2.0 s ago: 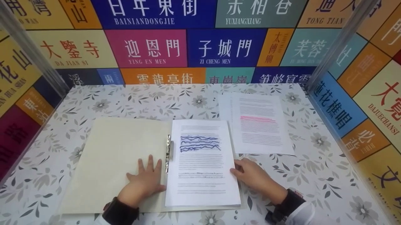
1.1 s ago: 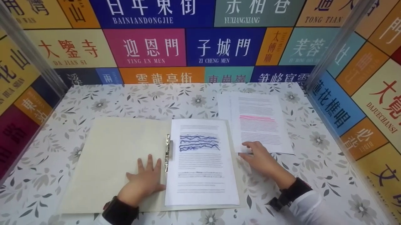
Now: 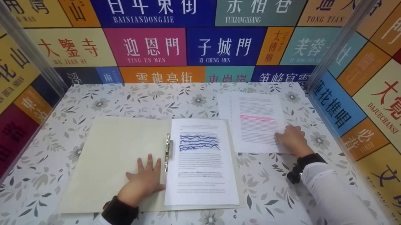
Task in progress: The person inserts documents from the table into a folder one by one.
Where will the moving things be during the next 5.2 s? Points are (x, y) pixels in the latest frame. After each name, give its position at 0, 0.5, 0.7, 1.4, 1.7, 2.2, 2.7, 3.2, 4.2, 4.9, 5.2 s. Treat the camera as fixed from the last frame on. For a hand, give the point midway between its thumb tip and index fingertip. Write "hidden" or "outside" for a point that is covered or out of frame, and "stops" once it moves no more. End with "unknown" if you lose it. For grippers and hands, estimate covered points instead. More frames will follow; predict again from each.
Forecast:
printed sheet with pink highlighting: (259, 122) (259, 122) (258, 122) (259, 122) (259, 121) (259, 121) (259, 121) (259, 121) (262, 121) (272, 114) (267, 109)
right hand: (285, 130) (286, 131) (285, 132) (283, 133) (283, 132) (283, 131) (283, 132) (286, 128) (293, 127) (306, 121) (300, 117)

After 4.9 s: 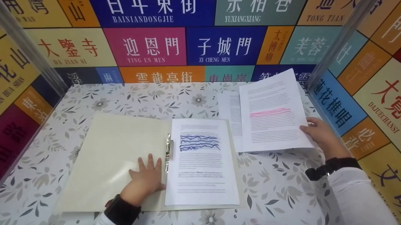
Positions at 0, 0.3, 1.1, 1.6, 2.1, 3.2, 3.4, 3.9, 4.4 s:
printed sheet with pink highlighting: (273, 113) (267, 108) (242, 122) (226, 136) (217, 148) (202, 159) stops
right hand: (307, 120) (301, 116) (275, 131) (259, 144) (249, 155) (232, 163) stops

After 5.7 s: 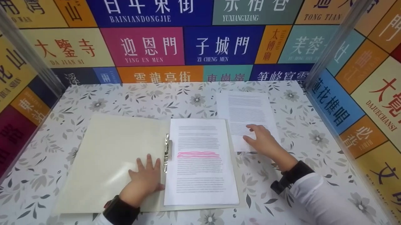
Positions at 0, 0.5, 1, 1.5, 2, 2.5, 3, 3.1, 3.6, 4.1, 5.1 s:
right hand: (250, 129) (264, 123) (280, 127) (276, 130) stops

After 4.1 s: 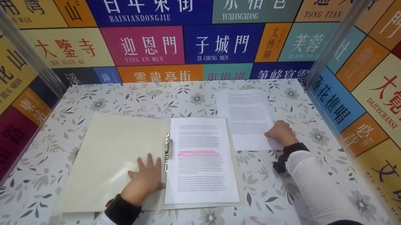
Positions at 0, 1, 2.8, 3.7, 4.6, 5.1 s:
plain printed sheet: (247, 119) (248, 119) (263, 101) (212, 143) (201, 157) (201, 156)
right hand: (274, 129) (275, 127) (303, 112) (248, 151) (236, 163) (234, 164)

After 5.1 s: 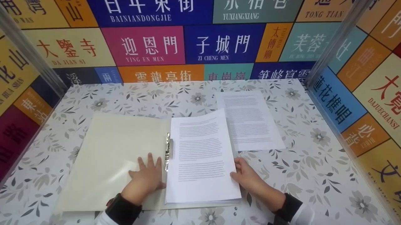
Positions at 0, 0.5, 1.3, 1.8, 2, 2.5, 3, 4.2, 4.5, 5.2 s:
right hand: (234, 164) (232, 161) (234, 164) (242, 155) (255, 138) (277, 122) (273, 125) (273, 128) (273, 127) (275, 124)

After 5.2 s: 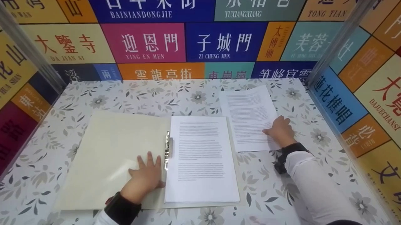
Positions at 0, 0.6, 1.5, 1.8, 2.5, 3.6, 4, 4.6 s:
plain printed sheet: (250, 118) (252, 119) (267, 108) (254, 117) (221, 138) (201, 157) stops
right hand: (276, 123) (281, 126) (304, 116) unknown

